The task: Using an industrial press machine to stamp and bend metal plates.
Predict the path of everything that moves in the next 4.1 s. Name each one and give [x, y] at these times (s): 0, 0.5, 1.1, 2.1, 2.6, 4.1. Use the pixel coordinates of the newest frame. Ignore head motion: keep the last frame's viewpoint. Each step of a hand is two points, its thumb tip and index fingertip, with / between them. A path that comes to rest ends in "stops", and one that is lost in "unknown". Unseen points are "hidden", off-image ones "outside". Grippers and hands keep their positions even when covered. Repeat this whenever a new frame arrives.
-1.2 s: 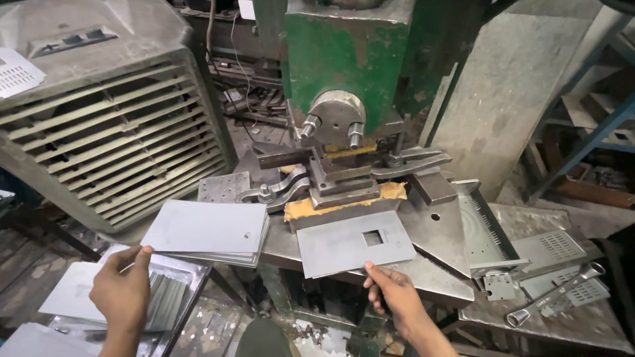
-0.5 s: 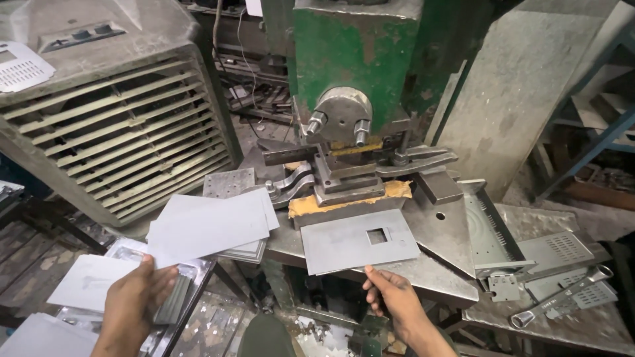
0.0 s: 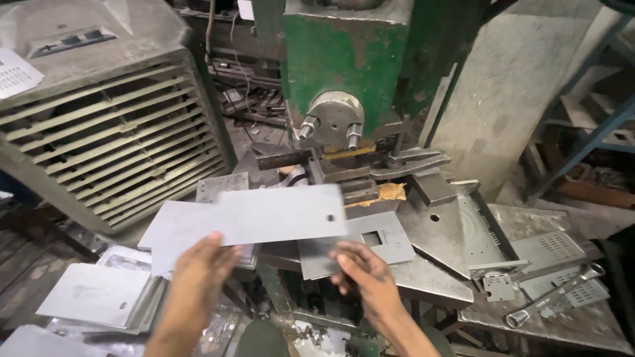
gray rectangular metal plate: [281, 213] [316, 177] [319, 175] [320, 172] [351, 215] [355, 242]
gray rectangular metal plate: [201, 233] [201, 233] [201, 233] [201, 233] [201, 233] [215, 234]
left hand: [214, 234]/[215, 237] [275, 202]/[272, 198] [287, 213]/[270, 192] [287, 205]/[273, 188] [311, 264]/[301, 244] [162, 272]/[171, 272]
right hand: [343, 255]/[338, 248] [345, 192]/[343, 196] [348, 188]/[346, 195] [350, 184]/[348, 189] [380, 235]/[380, 239] [387, 256]/[382, 271]

